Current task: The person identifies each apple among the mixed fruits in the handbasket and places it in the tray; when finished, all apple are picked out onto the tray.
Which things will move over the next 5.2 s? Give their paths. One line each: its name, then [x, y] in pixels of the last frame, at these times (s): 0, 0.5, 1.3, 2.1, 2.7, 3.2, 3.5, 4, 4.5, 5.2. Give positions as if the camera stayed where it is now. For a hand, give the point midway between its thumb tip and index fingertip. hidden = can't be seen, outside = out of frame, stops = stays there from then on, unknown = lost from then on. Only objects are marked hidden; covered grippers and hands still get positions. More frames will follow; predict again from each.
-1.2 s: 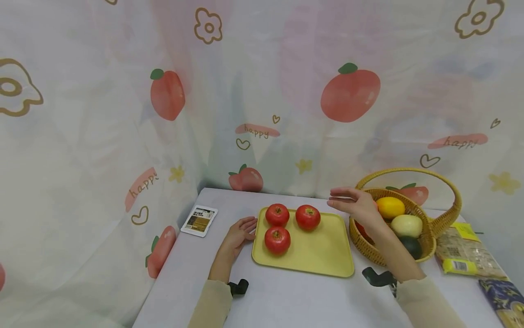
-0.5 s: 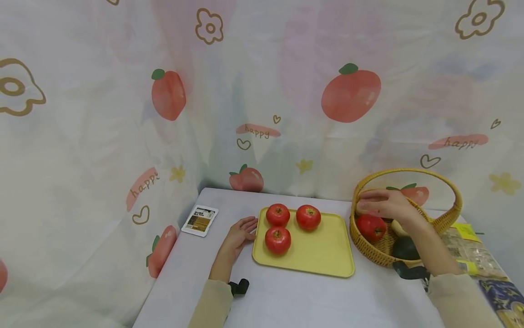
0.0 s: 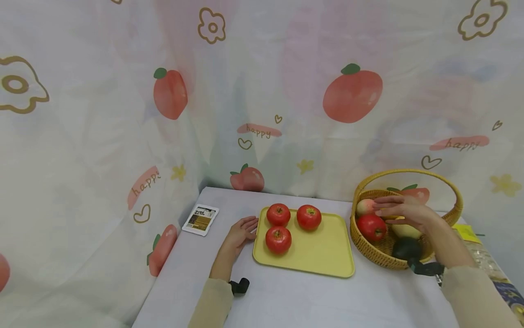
red apple: [372, 228] [372, 228] [372, 228] [372, 229] [370, 222] [378, 216] [378, 216] [367, 216] [344, 224] hidden
right hand: [384, 205] [384, 215] [382, 216] [380, 217] [388, 210] [395, 207] [395, 208] [386, 209] [362, 216] unknown

